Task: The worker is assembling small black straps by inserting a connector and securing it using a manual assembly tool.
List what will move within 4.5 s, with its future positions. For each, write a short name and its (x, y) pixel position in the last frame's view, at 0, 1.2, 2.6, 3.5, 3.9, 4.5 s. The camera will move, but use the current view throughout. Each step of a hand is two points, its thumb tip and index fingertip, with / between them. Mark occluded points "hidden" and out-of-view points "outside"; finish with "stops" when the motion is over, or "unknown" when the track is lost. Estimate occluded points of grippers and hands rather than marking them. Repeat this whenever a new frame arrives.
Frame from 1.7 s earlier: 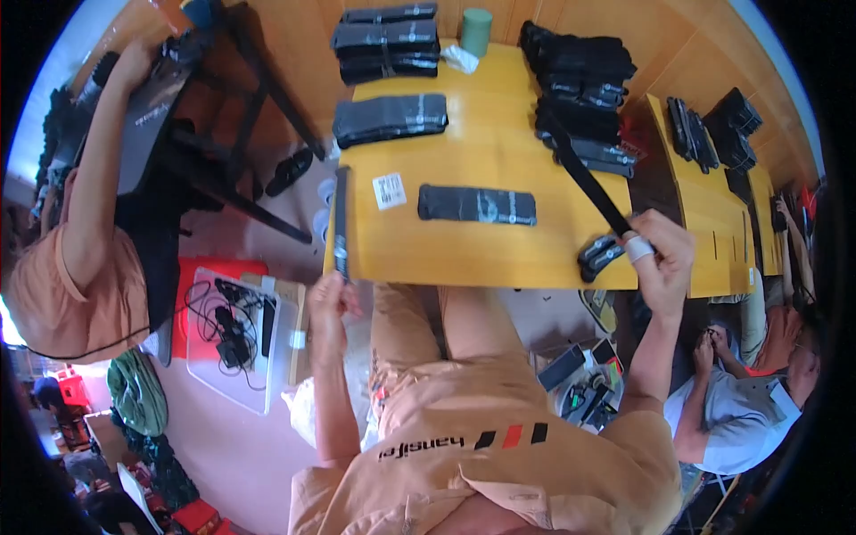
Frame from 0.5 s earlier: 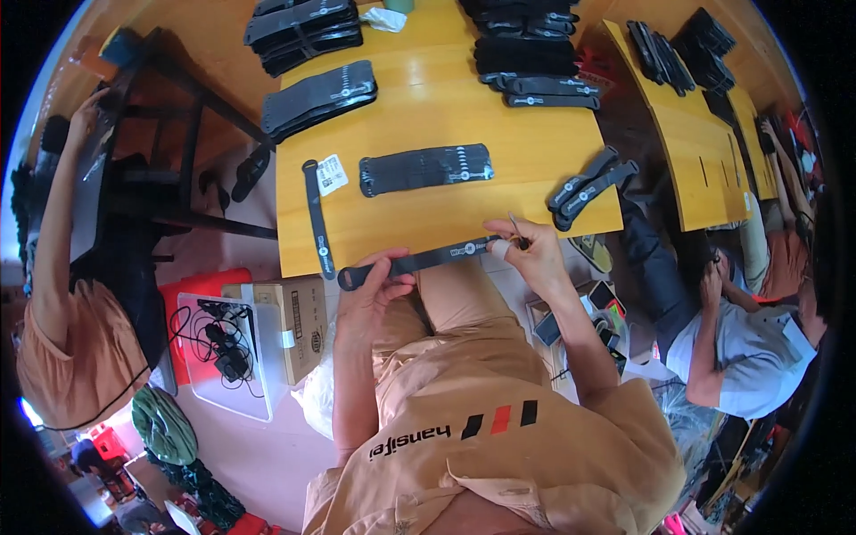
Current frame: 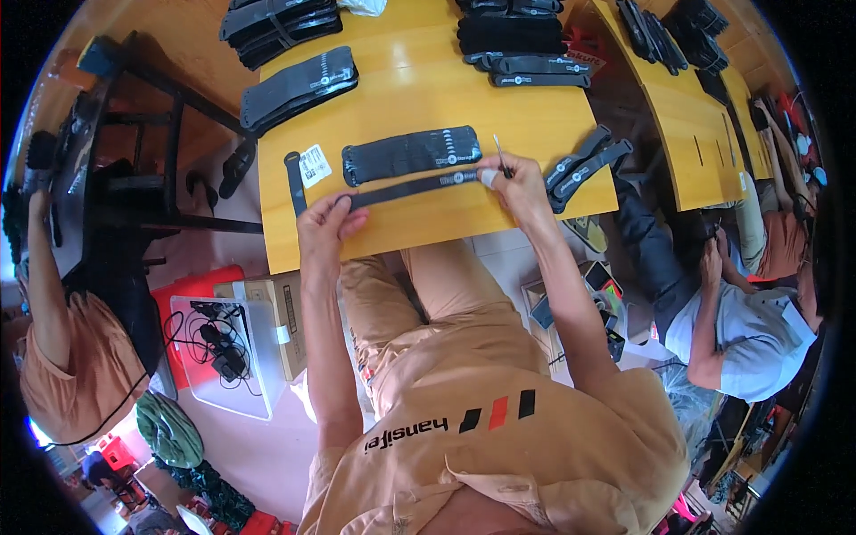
yellow-handled pick tool: (503, 160) (499, 147) (498, 147) (495, 146) (493, 145) (497, 139)
left hand: (347, 198)/(353, 191) (357, 178)/(353, 181) (355, 175)/(349, 179) stops
right hand: (482, 174)/(479, 171) (480, 161)/(483, 159) stops

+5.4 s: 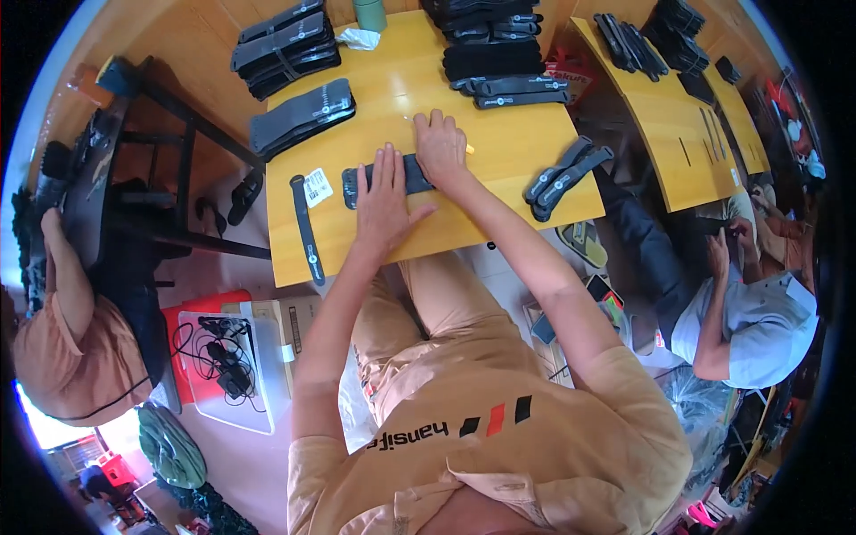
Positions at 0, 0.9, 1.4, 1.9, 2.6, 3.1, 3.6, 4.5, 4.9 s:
layered black straps with white logo: (305, 230) (298, 233) (294, 235) (333, 239) (317, 230) (304, 239) (304, 243) (308, 272) (305, 257)
yellow-handled pick tool: (467, 147) (466, 152) (451, 207) (428, 286) (426, 271) (424, 271) (432, 281) (440, 281) (434, 285)
left hand: (431, 202)/(394, 153) (351, 198)/(313, 173) (319, 253)/(298, 246) (375, 246)/(371, 237) (366, 232)/(369, 218) (375, 234)/(367, 216) (372, 237)/(364, 218) (382, 242)/(370, 222) (370, 239)/(360, 221)
right hand: (428, 135)/(427, 127) (427, 138)/(425, 130) (460, 121)/(452, 117) (400, 263)/(398, 252) (432, 269)/(404, 224) (424, 268)/(399, 224) (420, 263)/(404, 221) (421, 259)/(403, 219) (416, 266)/(400, 221)

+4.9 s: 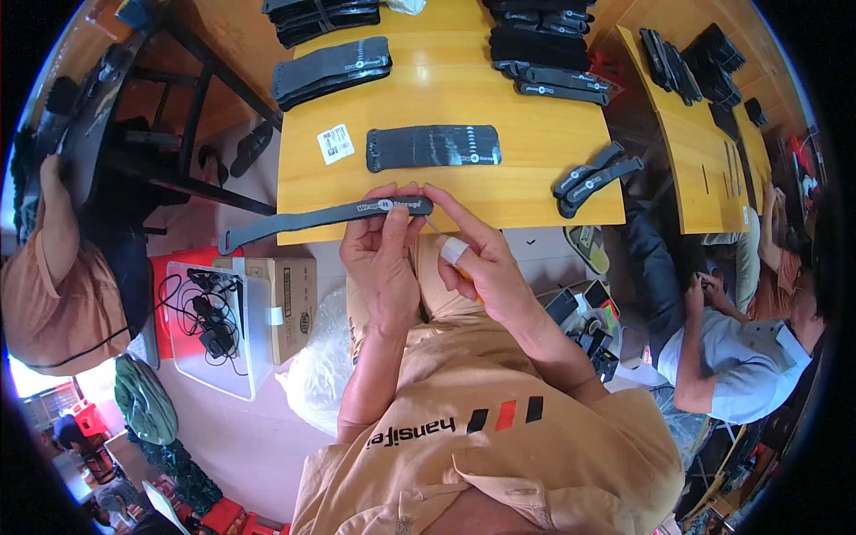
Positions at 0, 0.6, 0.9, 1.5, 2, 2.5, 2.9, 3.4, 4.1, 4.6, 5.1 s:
layered black straps with white logo: (322, 215) (318, 226) (316, 236) (321, 239) (311, 232) (313, 214) (341, 166) (350, 162) (340, 171) (351, 149) (365, 141)
yellow-handled pick tool: (460, 266) (461, 268) (462, 269) (461, 268) (458, 268) (461, 268) (458, 266) (445, 251) hidden hidden hidden
left hand: (400, 205)/(389, 185) (403, 210)/(392, 188) (404, 213)/(395, 191) (402, 215)/(393, 194) (395, 216)/(387, 196) (387, 213)/(384, 194) (419, 224)/(411, 210) (415, 220)/(418, 214) (416, 223)/(418, 227) (413, 224)/(415, 236) (422, 222)/(416, 234)
right hand: (444, 243)/(432, 192) (442, 242)/(430, 193) (443, 242)/(429, 194) (445, 244)/(426, 199) (445, 244)/(421, 205) (443, 247)/(415, 212) (445, 245)/(429, 213) stops

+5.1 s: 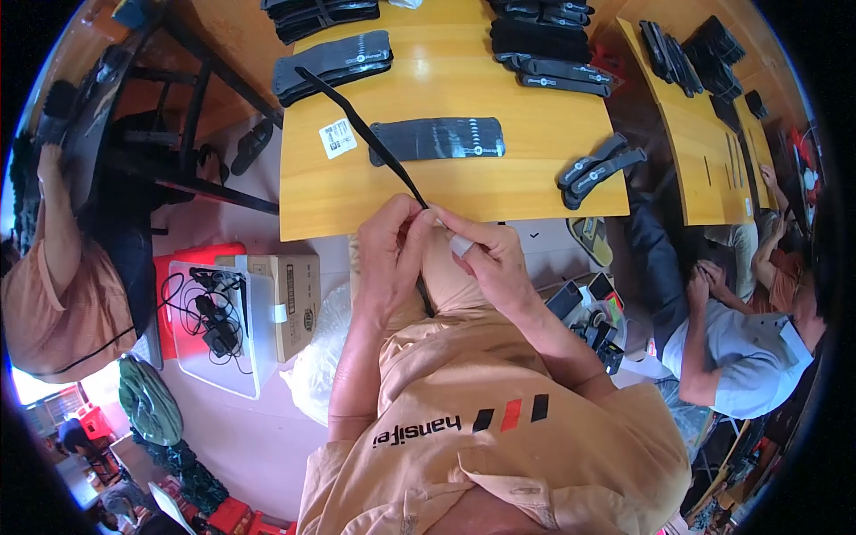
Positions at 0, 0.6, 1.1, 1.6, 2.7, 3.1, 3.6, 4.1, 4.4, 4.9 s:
layered black straps with white logo: (366, 134) (368, 137) (424, 166) (466, 180) (443, 207) (454, 201) (161, 284) (244, 213) (318, 182) (314, 185)
black strap with white logo: hidden hidden hidden hidden hidden hidden (697, 142) (625, 164) (606, 179) (524, 143)
yellow-handled pick tool: hidden (453, 238) (468, 282) hidden hidden (515, 228) (693, 196) (668, 204) (669, 204) (606, 191)
left hand: (427, 214)/(420, 226) (417, 212)/(418, 236) (433, 282)/(421, 297) (439, 318)/(424, 330) (442, 286)/(434, 308) (452, 248)/(444, 282) (151, 296)/(158, 306) (242, 221)/(260, 219) (312, 224)/(326, 240) (294, 227)/(297, 249)
right hand: (456, 239)/(434, 209) (451, 244)/(428, 213) (456, 297)/(451, 287) (471, 329)/(479, 323) (457, 316)/(472, 302) (487, 254)/(488, 274) (728, 161)/(721, 191) (707, 181)/(699, 198) (653, 206)/(654, 222) (591, 182)/(583, 147)

